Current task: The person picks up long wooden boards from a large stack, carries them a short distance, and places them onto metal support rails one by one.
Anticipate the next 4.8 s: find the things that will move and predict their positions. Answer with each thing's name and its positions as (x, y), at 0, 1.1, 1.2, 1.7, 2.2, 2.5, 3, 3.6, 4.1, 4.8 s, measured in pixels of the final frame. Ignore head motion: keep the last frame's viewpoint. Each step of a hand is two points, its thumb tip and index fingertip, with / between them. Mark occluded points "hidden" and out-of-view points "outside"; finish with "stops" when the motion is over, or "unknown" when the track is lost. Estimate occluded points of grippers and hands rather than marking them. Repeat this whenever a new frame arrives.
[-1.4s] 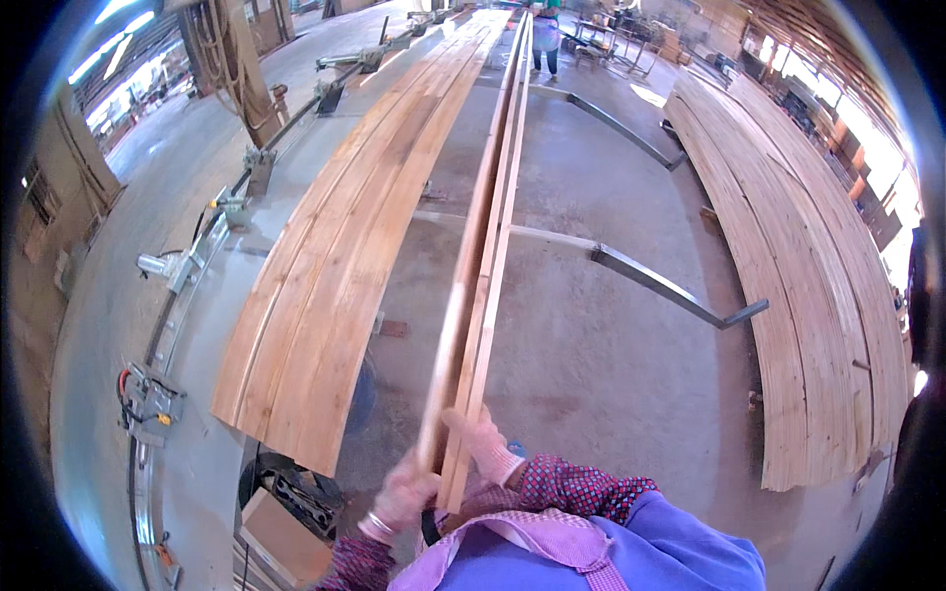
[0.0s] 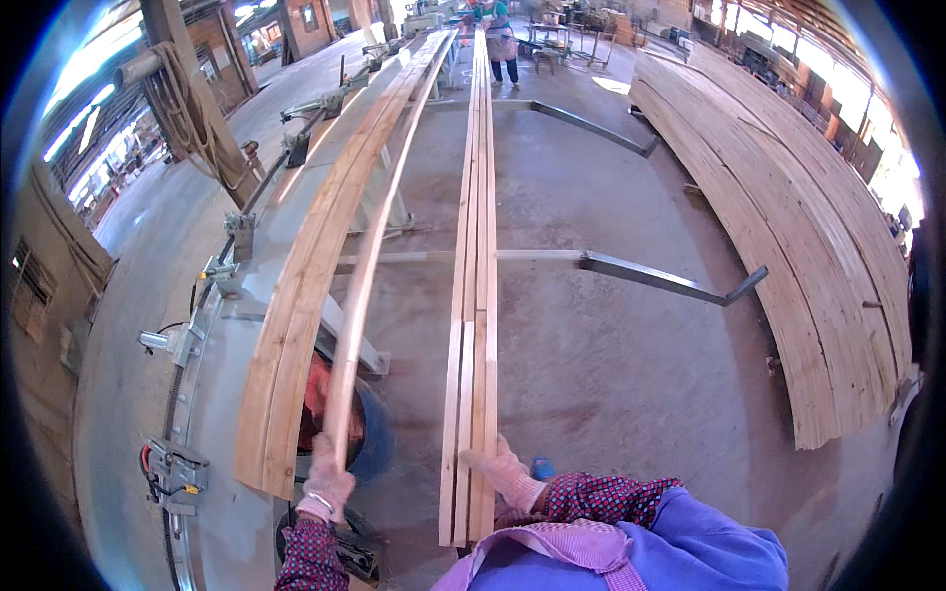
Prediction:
bundle of long wooden boards: (475, 318) (512, 333) (545, 331) (693, 314) (788, 331) (816, 311) (856, 311) (882, 327) (901, 309) (896, 329)
left hand: (359, 480)/(351, 455) (503, 421)/(525, 403) (532, 417)/(541, 397) (778, 357)/(765, 358) (847, 349)/(836, 355) (867, 334)/(858, 339) (901, 321)/(896, 324) unknown
right hand: (461, 455)/(482, 437) (515, 517)/(529, 494) (576, 511)/(559, 492) (790, 450)/(765, 452) (851, 425)/(845, 422) (869, 397)/(861, 395) (901, 374)/(895, 370) unknown

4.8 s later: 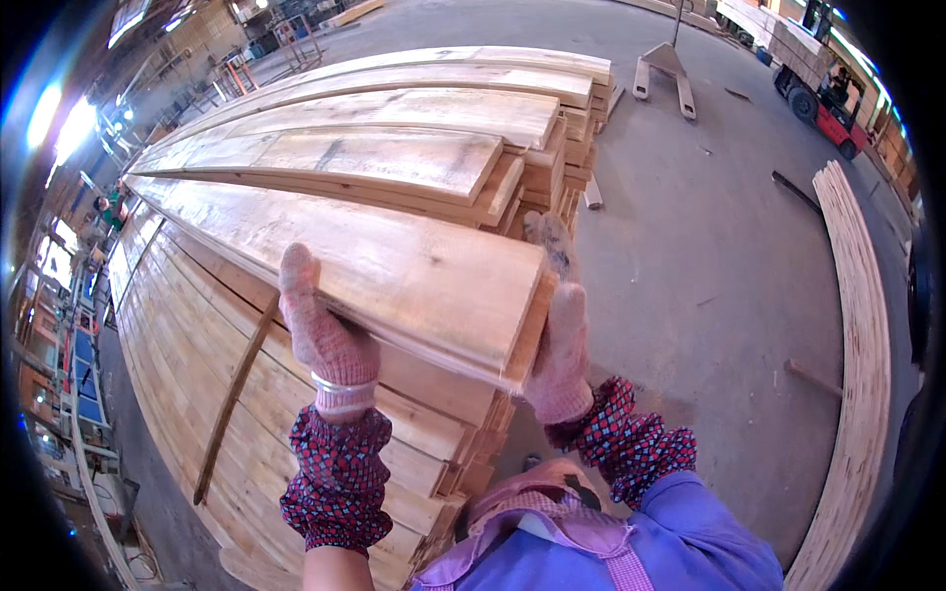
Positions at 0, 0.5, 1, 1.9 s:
bundle of long wooden boards: (370, 266) (355, 217) (340, 194) (323, 131)
left hand: (292, 254)/(319, 233) (293, 216)/(310, 204) (340, 231)/(308, 236) (451, 489)/(428, 476)
right hand: (578, 282)/(541, 220) (540, 225)/(553, 180) (543, 214)/(510, 157) (491, 378)/(476, 369)

